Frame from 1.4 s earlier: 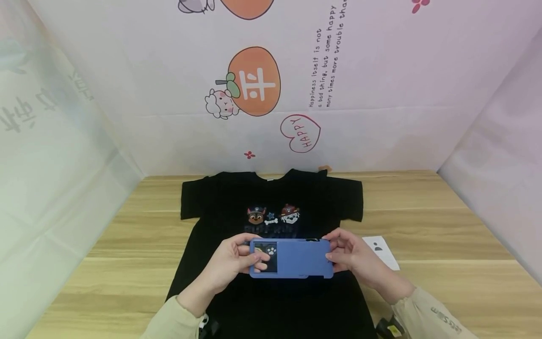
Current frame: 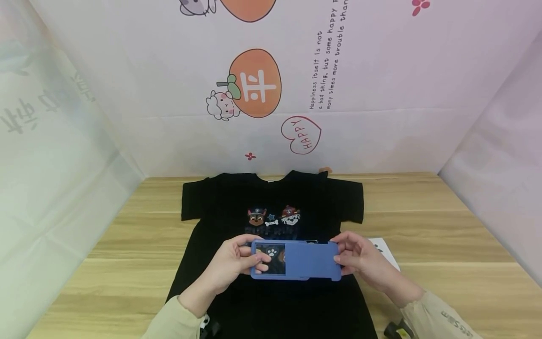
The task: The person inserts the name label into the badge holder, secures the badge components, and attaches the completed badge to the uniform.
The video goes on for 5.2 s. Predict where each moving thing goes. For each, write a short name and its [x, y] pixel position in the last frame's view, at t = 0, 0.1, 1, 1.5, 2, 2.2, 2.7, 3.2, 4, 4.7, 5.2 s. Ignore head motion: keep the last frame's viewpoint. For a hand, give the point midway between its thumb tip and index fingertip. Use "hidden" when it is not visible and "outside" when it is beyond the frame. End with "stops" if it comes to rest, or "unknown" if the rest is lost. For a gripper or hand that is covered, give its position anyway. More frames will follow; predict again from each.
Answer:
blue badge holder frame with clear window: [283, 260] [282, 260] [272, 255] [258, 250] [256, 251] [255, 251] [258, 252] [259, 252] [261, 251] stops
blue badge holder back cover: [313, 261] [314, 260] [323, 255] [331, 232] [321, 216] [312, 218] [305, 219] [302, 225] stops
left hand: [269, 248] [269, 247] [260, 245] [248, 243] [244, 244] [243, 244] [246, 245] [248, 244] [249, 243] stops
right hand: [337, 250] [337, 250] [348, 246] [357, 226] [343, 207] [334, 207] [325, 208] [321, 211] [324, 215] [330, 211] [335, 213]

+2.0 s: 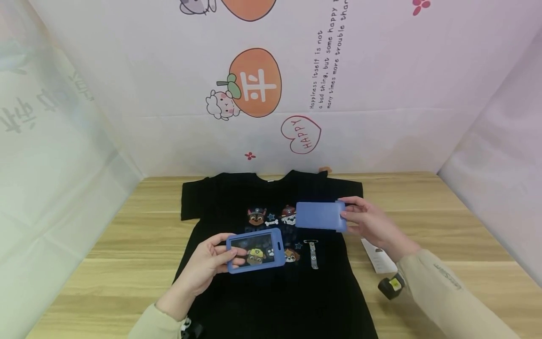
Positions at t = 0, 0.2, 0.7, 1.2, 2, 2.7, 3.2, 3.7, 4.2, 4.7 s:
blue badge holder frame with clear window: [256, 250] [255, 251] [258, 252] [260, 252] [261, 250] [263, 251] stops
blue badge holder back cover: [321, 216] [312, 217] [305, 219] [302, 225] stops
right hand: [343, 207] [334, 207] [325, 207] [321, 211] [324, 215] [330, 211] [336, 212] [346, 221] [363, 223] [377, 229]

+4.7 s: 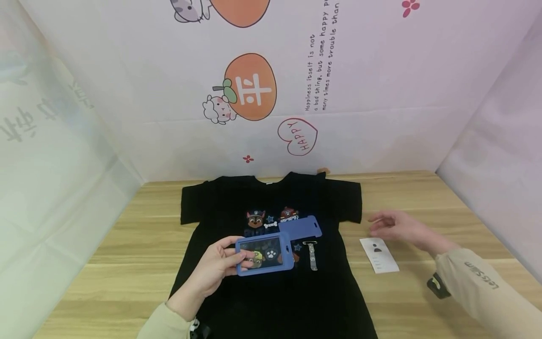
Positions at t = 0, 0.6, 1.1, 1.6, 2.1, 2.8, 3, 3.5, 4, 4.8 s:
white ID name card: [379, 255] [379, 255] [379, 255] [383, 257] [383, 258] [380, 258] [380, 257] [379, 255] [374, 252] [363, 242]
right hand: [375, 228] [383, 235] [381, 239] [380, 244] [381, 244] [380, 245] [381, 246] [382, 242] [381, 239] [376, 231]

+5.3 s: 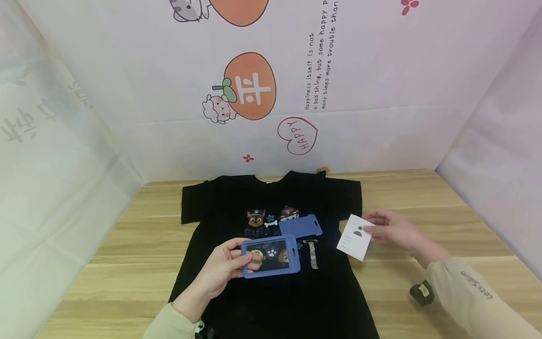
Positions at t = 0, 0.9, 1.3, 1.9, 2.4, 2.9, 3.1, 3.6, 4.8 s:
blue badge holder frame with clear window: [271, 256] [273, 251] [276, 251] [278, 252] [278, 253] [279, 252] [279, 252] [280, 251] [283, 249]
white ID name card: [356, 237] [327, 235] [314, 242] [306, 243] [303, 245] [303, 242] [303, 237] [303, 240] [292, 243]
left hand: [260, 249] [261, 245] [263, 245] [264, 245] [265, 246] [266, 245] [266, 245] [268, 245] [271, 242]
right hand: [368, 224] [339, 220] [327, 229] [325, 227] [324, 238] [325, 235] [322, 231] [321, 230] [311, 232]

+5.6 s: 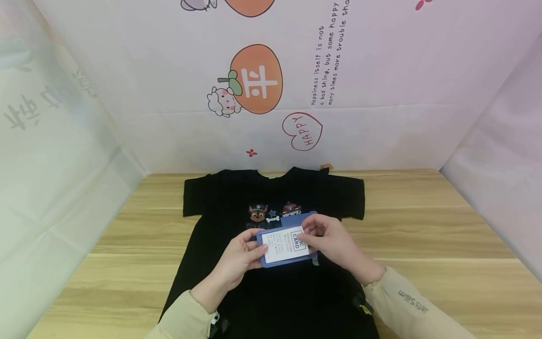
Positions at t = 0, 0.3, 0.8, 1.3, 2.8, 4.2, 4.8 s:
blue badge holder frame with clear window: [286, 246] [287, 247] [286, 248] [286, 248] [270, 248] stops
white ID name card: [285, 244] [285, 246] [283, 247] [283, 248] [266, 248] stops
left hand: [273, 240] [273, 240] [273, 242] [274, 241] [257, 241] stops
right hand: [304, 234] [304, 235] [308, 232] [305, 230] [324, 211] [317, 220] [316, 216]

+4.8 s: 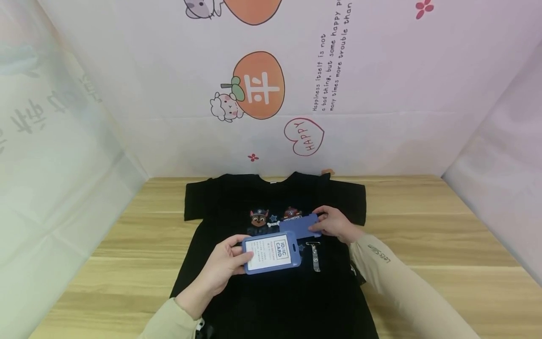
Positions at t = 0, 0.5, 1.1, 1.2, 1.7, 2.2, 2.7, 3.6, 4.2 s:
blue badge holder back cover: [301, 228] [302, 224] [311, 214] [312, 216] [317, 216] [321, 219] [317, 222] [315, 238] [317, 241]
right hand: [317, 220] [318, 214] [330, 207] [331, 207] [337, 210] [343, 211] [339, 214] [335, 227] [338, 230]

